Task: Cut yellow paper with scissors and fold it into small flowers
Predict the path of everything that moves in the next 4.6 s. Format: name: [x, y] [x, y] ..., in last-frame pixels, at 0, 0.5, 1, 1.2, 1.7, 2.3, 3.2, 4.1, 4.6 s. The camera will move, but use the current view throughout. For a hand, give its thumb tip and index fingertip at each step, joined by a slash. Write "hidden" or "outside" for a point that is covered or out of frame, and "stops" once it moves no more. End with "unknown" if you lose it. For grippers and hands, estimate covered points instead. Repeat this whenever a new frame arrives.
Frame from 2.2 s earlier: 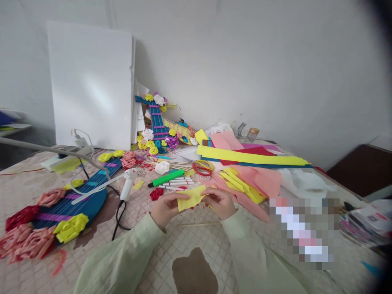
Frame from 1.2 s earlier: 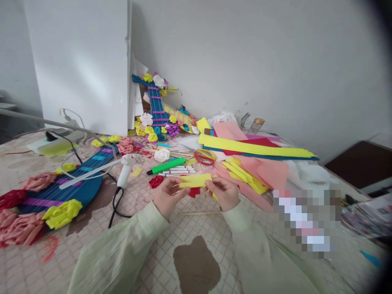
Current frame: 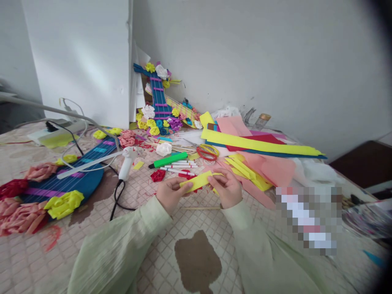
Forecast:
small yellow paper piece: [197, 181] [197, 182] [193, 193] [193, 193] [193, 192] [195, 190] [193, 188] [190, 193] [189, 192]
left hand: [194, 183]/[191, 183] [196, 186]/[191, 187] [200, 194]/[199, 196] [199, 193]/[196, 197] [198, 190]/[196, 197] [199, 190]/[197, 195] [197, 190]/[197, 192] [197, 187]/[195, 190] [194, 183]/[192, 189]
right hand: [209, 177]/[214, 172] [210, 177]/[213, 173] [202, 186]/[204, 180] [203, 184]/[206, 179] [203, 183]/[204, 177] [205, 181]/[202, 184] [197, 189]/[197, 194] [193, 194]/[193, 199] [191, 195]/[193, 204]

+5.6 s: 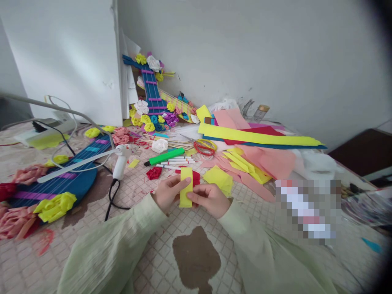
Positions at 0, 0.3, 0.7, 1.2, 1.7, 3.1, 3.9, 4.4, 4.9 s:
small yellow paper piece: [186, 187] [192, 178] [190, 177] [185, 180] [178, 188] [184, 188] [181, 187] [181, 186] [183, 183]
left hand: [190, 179]/[190, 182] [193, 186]/[190, 188] [192, 184]/[190, 186] [194, 186]/[195, 185] [181, 173]/[179, 175] [177, 170]/[178, 177] [173, 168]/[174, 174] stops
right hand: [187, 195]/[189, 200] [192, 186]/[192, 191] [192, 188]/[191, 190] [189, 193]/[189, 192] [185, 201]/[187, 201] [187, 200]/[190, 209] [189, 191]/[189, 208] [188, 195]/[188, 209] [194, 188]/[194, 202]

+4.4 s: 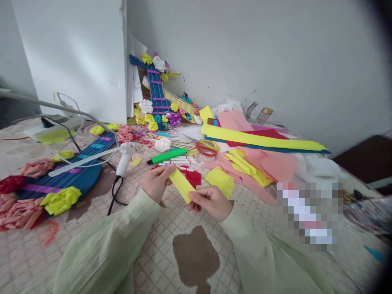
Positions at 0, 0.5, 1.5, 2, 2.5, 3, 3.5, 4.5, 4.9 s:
small yellow paper piece: [183, 185] [185, 182] [191, 204] [194, 206] [188, 202] [184, 200] [186, 202] stops
left hand: [176, 166]/[176, 171] [176, 167]/[176, 172] [198, 187]/[205, 186] [203, 196]/[205, 194] [193, 183]/[194, 189] [192, 184]/[192, 191] [193, 185]/[192, 189] [194, 187]/[192, 189] [195, 188]/[192, 187]
right hand: [190, 194]/[189, 208] [195, 187]/[195, 201] [203, 189]/[205, 200] [204, 193]/[210, 204] [200, 189]/[202, 189] [197, 189]/[198, 191] [196, 188]/[199, 189] [199, 193]/[193, 190] [201, 187]/[195, 189]

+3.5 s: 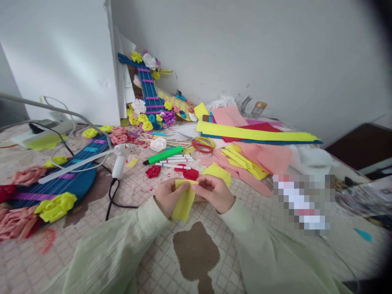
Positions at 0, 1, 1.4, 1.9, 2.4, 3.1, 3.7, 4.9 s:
left hand: [190, 183]/[189, 187] [191, 185]/[189, 187] [192, 186]/[190, 185] [197, 191]/[192, 179] [196, 190]/[192, 180] [197, 190]/[192, 181] [196, 192]/[192, 181] [194, 189]/[190, 180]

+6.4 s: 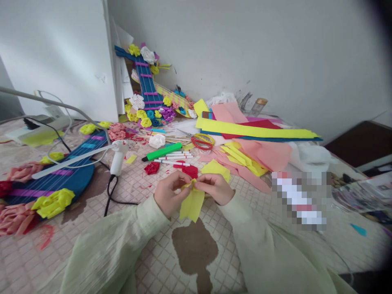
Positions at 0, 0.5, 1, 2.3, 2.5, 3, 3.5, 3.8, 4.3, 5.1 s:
small yellow paper piece: [192, 203] [191, 202] [189, 202] [187, 202] [187, 202] [188, 202] [187, 201] [187, 194] [188, 185] [189, 184]
left hand: [193, 186]/[190, 185] [194, 185]/[189, 179] [194, 185]/[191, 179] [192, 186]/[191, 179] [192, 187]/[191, 179] [192, 185]/[190, 177] [191, 183]/[186, 177] [188, 177]/[181, 173] [193, 185]/[191, 185] [189, 182]/[189, 180]
right hand: [195, 185]/[195, 187] [195, 183]/[195, 186] [194, 179]/[194, 183] [192, 184]/[193, 186] [193, 183]/[193, 185] [194, 183]/[194, 184] [194, 182]/[194, 183] [197, 177]/[198, 179] [199, 175]/[197, 175] [197, 178]/[198, 175]

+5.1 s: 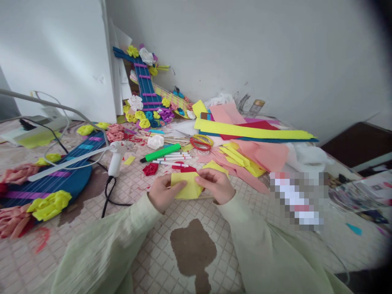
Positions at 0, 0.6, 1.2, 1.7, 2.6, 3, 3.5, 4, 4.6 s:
small yellow paper piece: [187, 185] [189, 188] [187, 194] stops
left hand: [188, 183]/[187, 181] [190, 186]/[191, 185] [189, 183]/[189, 190] [189, 182]/[188, 188] [196, 189]/[195, 191] [195, 189]/[192, 191] [194, 188]/[192, 192] [195, 189]/[193, 191] [195, 189]/[192, 194]
right hand: [195, 179]/[196, 176] [195, 178]/[196, 179] [197, 180]/[196, 179] [195, 183]/[189, 181] [192, 182]/[191, 181] stops

